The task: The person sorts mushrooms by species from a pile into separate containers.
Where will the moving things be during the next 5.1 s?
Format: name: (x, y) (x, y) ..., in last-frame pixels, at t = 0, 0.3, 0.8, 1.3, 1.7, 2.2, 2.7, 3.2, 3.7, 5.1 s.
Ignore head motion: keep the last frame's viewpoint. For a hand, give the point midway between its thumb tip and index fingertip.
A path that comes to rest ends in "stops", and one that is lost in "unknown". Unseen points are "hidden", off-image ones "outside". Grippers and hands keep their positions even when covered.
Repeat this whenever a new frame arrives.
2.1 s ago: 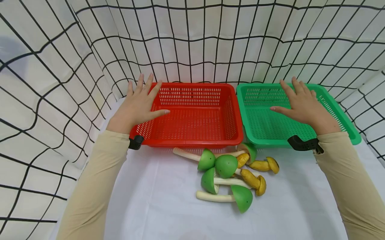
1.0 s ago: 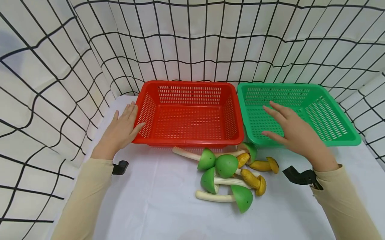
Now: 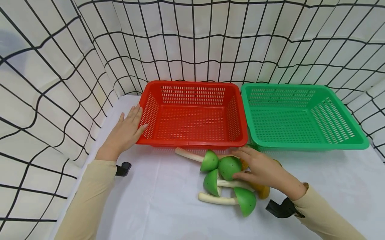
green-capped toy mushroom with white stem: (230, 168) (230, 168) (231, 168) (233, 165) (234, 162) (234, 158) (236, 146) (228, 134) (228, 119) (208, 117)
right hand: (224, 165) (222, 166) (222, 166) (224, 163) (225, 160) (225, 155) (227, 143) (222, 131) (221, 115) (198, 112)

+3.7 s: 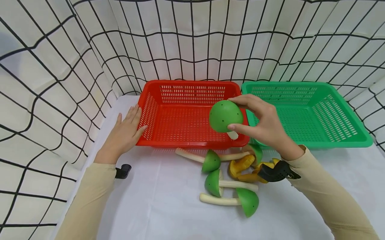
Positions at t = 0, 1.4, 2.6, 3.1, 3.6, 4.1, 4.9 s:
green-capped toy mushroom with white stem: (227, 119) (208, 117) (193, 135) stops
right hand: (220, 114) (198, 112) (187, 123) (199, 122) (220, 138) (236, 156) (249, 191)

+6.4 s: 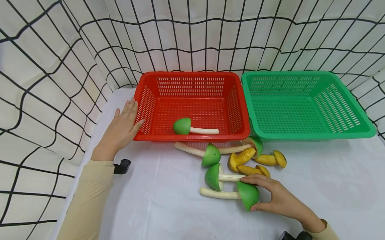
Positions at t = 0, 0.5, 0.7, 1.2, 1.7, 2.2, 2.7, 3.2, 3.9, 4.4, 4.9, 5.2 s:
green-capped toy mushroom with white stem: (236, 195) (236, 196) (236, 196) (236, 195) (237, 196) (239, 197) (240, 194) (240, 188) (237, 174) (232, 167) (228, 160) (226, 157)
right hand: (238, 195) (237, 195) (237, 195) (238, 195) (238, 196) (239, 195) (241, 193) (242, 187) (240, 173) (236, 166) (232, 160) (229, 156)

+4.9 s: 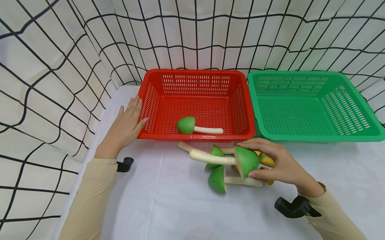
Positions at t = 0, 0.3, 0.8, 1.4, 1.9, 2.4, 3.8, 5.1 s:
green-capped toy mushroom with white stem: (232, 161) (231, 157) (224, 143) (222, 123) (217, 106) (211, 101) (205, 113) (208, 101)
right hand: (236, 160) (234, 156) (227, 142) (224, 122) (218, 103) (211, 99) (203, 110) (240, 162)

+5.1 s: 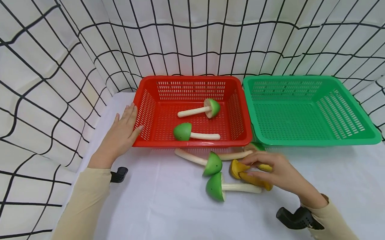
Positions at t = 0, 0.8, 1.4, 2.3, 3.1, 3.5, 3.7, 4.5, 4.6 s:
green-capped toy mushroom with ribbed white stem: (227, 187) (227, 187) (227, 187) (226, 190) (225, 186) (222, 179) (223, 173) (220, 149) (216, 144)
right hand: (237, 167) (241, 191) (240, 189) (236, 196) (237, 187) (236, 181) (237, 176) (234, 152) (231, 147)

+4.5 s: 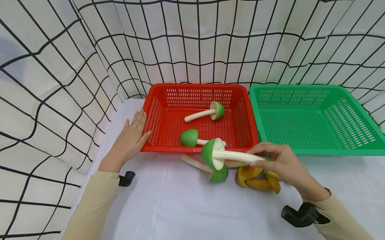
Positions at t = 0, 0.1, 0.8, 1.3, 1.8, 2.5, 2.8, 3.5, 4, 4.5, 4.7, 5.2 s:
green-capped toy mushroom with ribbed white stem: (226, 155) (223, 150) (208, 122) (200, 106) (196, 113) (195, 120) (198, 119) (199, 124) stops
right hand: (240, 158) (237, 153) (222, 126) (213, 108) (205, 112) (204, 120) (206, 122) (207, 122) (215, 133) (221, 159) (221, 169) (218, 170)

